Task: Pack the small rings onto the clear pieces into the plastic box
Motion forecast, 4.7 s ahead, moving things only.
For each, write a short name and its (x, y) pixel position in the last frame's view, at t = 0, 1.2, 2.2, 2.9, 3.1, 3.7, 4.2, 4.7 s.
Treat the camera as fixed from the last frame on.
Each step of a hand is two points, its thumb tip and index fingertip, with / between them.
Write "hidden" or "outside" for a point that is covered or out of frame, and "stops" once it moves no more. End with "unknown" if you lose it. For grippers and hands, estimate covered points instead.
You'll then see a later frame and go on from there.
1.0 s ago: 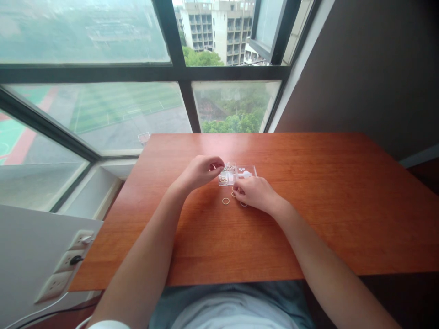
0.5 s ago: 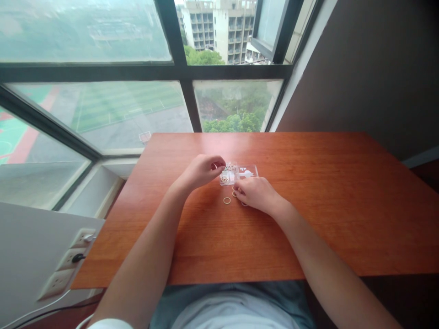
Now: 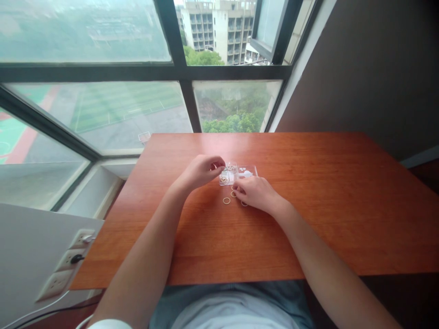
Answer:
small yellow ring: (235, 188) (237, 176) (237, 171) (228, 167) (228, 167) hidden hidden hidden
left hand: (222, 169)/(225, 170) (226, 170)/(228, 172) (237, 175)/(238, 178) (224, 170)/(227, 171) (224, 171)/(227, 172) (221, 170)/(226, 171) stops
right hand: (237, 191)/(237, 191) (241, 180)/(238, 180) (243, 175)/(237, 172) (243, 174)/(240, 172) (244, 174)/(239, 171) (239, 183)/(234, 182) (238, 194)/(238, 194) (239, 192)/(236, 192)

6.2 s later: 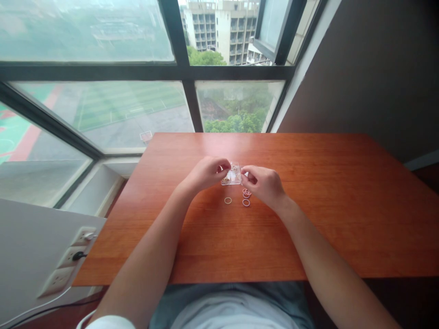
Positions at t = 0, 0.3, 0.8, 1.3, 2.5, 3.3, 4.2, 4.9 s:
small yellow ring: (228, 200) (228, 200) (228, 200) (228, 200) (231, 200) (244, 171) (242, 172) (230, 168)
left hand: (225, 172)/(230, 173) (237, 175)/(239, 179) (239, 178)/(241, 180) (232, 173)/(234, 176) (223, 169)/(227, 170) (230, 168)/(229, 171) (246, 174)/(244, 178) (226, 171)/(228, 173)
right hand: (245, 176)/(242, 176) (244, 177)/(240, 176) (245, 176)/(241, 175) (244, 176)/(241, 175) (233, 198)/(234, 200) (247, 172)/(246, 174) (245, 174)/(243, 173) (244, 174)/(241, 172)

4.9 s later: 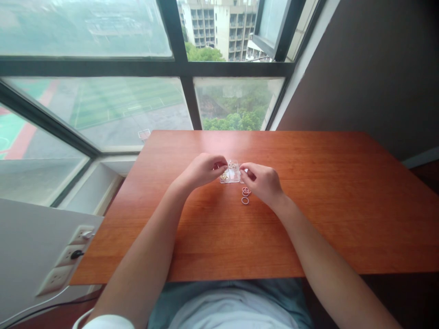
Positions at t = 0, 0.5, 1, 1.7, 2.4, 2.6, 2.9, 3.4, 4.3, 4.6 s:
small pink ring: (247, 190) (247, 190) (247, 190) (245, 189) (244, 187) (244, 186) (242, 174) (242, 172) (232, 166) (232, 167)
left hand: (225, 169)/(226, 171) (223, 169)/(225, 171) (222, 168)/(224, 170) (223, 168)/(225, 170) (223, 168)/(225, 170) (223, 168)/(226, 170) (227, 171)/(229, 173) (239, 176)/(243, 177) (227, 170)/(232, 170) (227, 170)/(231, 171)
right hand: (243, 172)/(240, 170) (242, 173)/(239, 170) (246, 177)/(243, 176) (246, 189)/(246, 190) (246, 190)/(246, 190) (245, 189)/(247, 190) (244, 177)/(243, 178) (244, 174)/(243, 173) (248, 173)/(246, 173) (245, 180)/(243, 181)

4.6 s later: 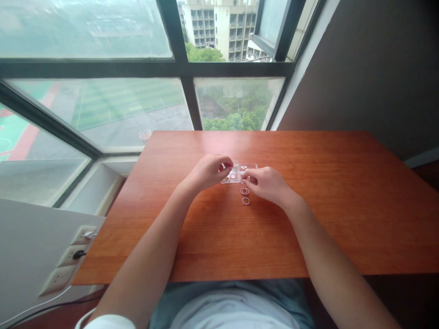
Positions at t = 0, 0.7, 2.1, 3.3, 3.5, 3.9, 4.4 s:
small pink ring: (246, 192) (244, 189) (242, 172) (231, 166) (231, 166) hidden hidden
left hand: (228, 170)/(232, 172) (227, 170)/(232, 172) (239, 175)/(242, 177) (226, 169)/(230, 171) stops
right hand: (246, 181)/(244, 181) (245, 189)/(244, 191) (245, 177)/(243, 176) (245, 177)/(242, 175) (245, 179)/(243, 180) (249, 186)/(246, 185) (246, 184)/(244, 184)

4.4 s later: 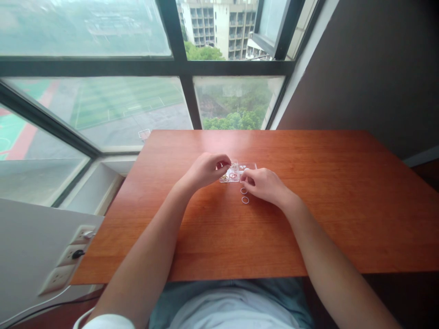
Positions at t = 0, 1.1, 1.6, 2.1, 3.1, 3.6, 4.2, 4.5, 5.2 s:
small pink ring: (244, 190) (242, 173) (242, 170) (232, 166) hidden hidden hidden hidden hidden
small pink ring: (245, 199) (245, 199) (245, 199) (245, 199) (245, 199) (245, 192) (241, 190) (244, 192) (247, 192)
left hand: (226, 168)/(230, 170) (228, 168)/(231, 171) (240, 174)/(244, 176) (227, 168)/(231, 170) stops
right hand: (246, 183)/(243, 183) (245, 175)/(244, 175) (244, 174)/(243, 172) (245, 175)/(243, 174) (244, 188)/(241, 189) (247, 190)/(246, 194) (244, 189)/(242, 191) (245, 199)/(241, 196) (248, 187)/(244, 188)

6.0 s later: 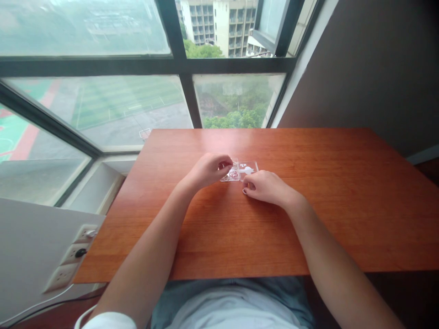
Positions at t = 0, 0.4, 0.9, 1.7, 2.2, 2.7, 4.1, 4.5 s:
small pink ring: (246, 190) (242, 174) (241, 168) (241, 168) (233, 165) (234, 165) hidden hidden
left hand: (227, 169)/(231, 170) (228, 169)/(232, 171) (234, 171)/(238, 173) (235, 171)/(238, 172) (230, 166)/(233, 168) (231, 167)/(234, 169) (226, 182)/(226, 160) (232, 182)/(231, 162)
right hand: (248, 189)/(248, 192) (245, 176)/(244, 176) (247, 172)/(245, 171) (247, 171)/(244, 170) (245, 175)/(241, 174) (244, 175)/(241, 174) (255, 167)/(257, 167) (239, 178)/(235, 169)

